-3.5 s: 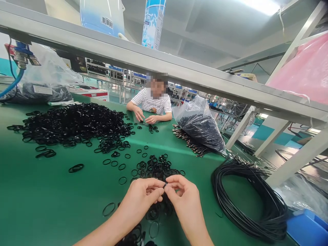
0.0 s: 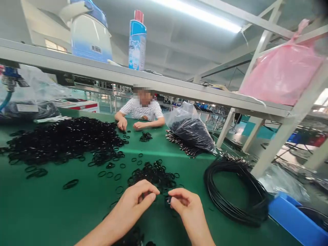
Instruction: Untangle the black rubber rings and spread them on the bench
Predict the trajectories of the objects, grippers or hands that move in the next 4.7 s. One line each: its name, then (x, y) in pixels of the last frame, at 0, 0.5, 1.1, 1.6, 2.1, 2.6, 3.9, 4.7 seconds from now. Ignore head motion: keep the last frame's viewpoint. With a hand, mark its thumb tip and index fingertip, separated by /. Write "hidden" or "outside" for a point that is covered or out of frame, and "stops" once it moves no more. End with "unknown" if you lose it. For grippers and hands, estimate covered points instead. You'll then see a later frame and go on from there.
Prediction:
small tangle of black rubber rings: (169, 200) (162, 196) (167, 197) (170, 198) hidden hidden hidden hidden
tangled bunch of black rubber rings: hidden hidden hidden hidden hidden hidden (130, 235) (157, 195)
left hand: (155, 192)/(159, 197) (161, 201)/(157, 208) unknown
right hand: (172, 200)/(169, 196) (167, 197)/(162, 190) unknown

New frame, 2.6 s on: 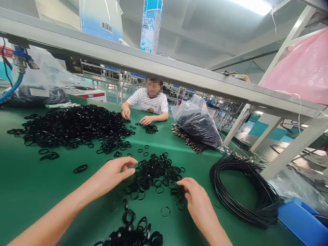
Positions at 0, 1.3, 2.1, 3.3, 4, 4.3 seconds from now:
tangled bunch of black rubber rings: hidden (136, 222) (163, 187) (153, 186) (156, 188) (157, 192)
left hand: (134, 170)/(137, 164) (121, 217)/(133, 215) (163, 183)/(160, 188) (159, 181)/(158, 186) (158, 190)/(158, 186) (159, 192)/(160, 189)
right hand: (191, 195)/(178, 184) (149, 219)/(141, 219) (164, 183)/(166, 184) (169, 180)/(171, 184) (159, 190)/(160, 188) (158, 190)/(156, 194)

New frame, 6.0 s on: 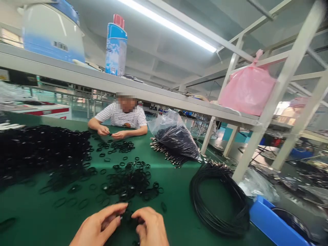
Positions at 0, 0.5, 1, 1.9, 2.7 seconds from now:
small tangle of black rubber rings: hidden hidden hidden (62, 187) (128, 212)
left hand: (124, 216)/(129, 207) (115, 244)/(130, 226) outside (71, 192)/(83, 188) (128, 206)/(127, 208)
right hand: (145, 233)/(132, 217) (166, 209)/(165, 196) (161, 199)/(154, 193) unknown

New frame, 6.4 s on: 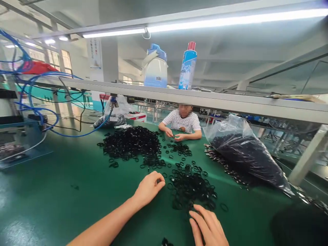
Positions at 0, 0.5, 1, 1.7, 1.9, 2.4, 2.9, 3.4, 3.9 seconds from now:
tangled clump of black rubber rings: (153, 163) (159, 160) (168, 175) (189, 207) (190, 207) (197, 211) (196, 209) (196, 206) (188, 200)
left hand: (164, 180)/(164, 184) (164, 165)/(163, 159) (172, 164)/(168, 174) (195, 193)/(194, 202) (192, 192)/(195, 203) (198, 205)/(196, 209) (194, 203)/(194, 209) (188, 193)/(187, 199) (186, 190)/(185, 197)

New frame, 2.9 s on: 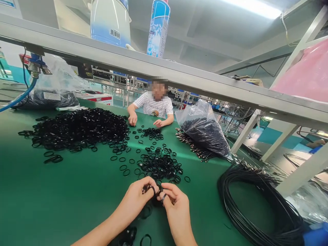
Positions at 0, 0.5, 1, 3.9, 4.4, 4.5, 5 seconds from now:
tangled clump of black rubber rings: (157, 194) (157, 191) (148, 188) hidden hidden hidden (156, 187)
left hand: (157, 188)/(157, 193) (151, 179)/(149, 186) (147, 178)/(147, 185) unknown
right hand: (163, 193)/(161, 186) (170, 190)/(167, 189) (186, 186)/(183, 183) unknown

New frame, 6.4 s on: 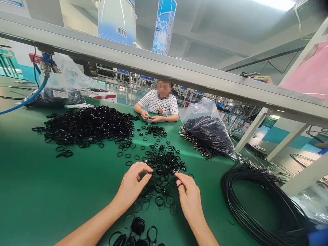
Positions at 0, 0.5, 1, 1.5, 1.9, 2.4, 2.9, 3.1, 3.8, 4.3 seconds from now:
small pile of loose black rubber rings: (164, 163) (164, 163) (164, 163) (164, 163) (164, 163) (164, 163) (164, 163) (164, 150) stops
tangled bunch of black rubber rings: hidden hidden hidden hidden hidden hidden hidden hidden (141, 227) (163, 193)
left hand: (150, 174)/(152, 173) (149, 177)/(151, 181) (144, 178)/(151, 176) (139, 193)/(150, 182) (145, 178)/(152, 182) (136, 184)/(144, 167) (159, 173)/(160, 168) (162, 152)/(160, 151) (145, 201)/(147, 200) (162, 182)/(162, 182)
right hand: (181, 181)/(175, 174) (188, 194)/(175, 182) (180, 183)/(172, 179) (184, 178)/(179, 173) (176, 164)/(170, 158) (184, 221)/(189, 182) (167, 171)/(168, 166) (166, 152)/(168, 152) (166, 214)/(159, 213) (172, 190)/(169, 195)

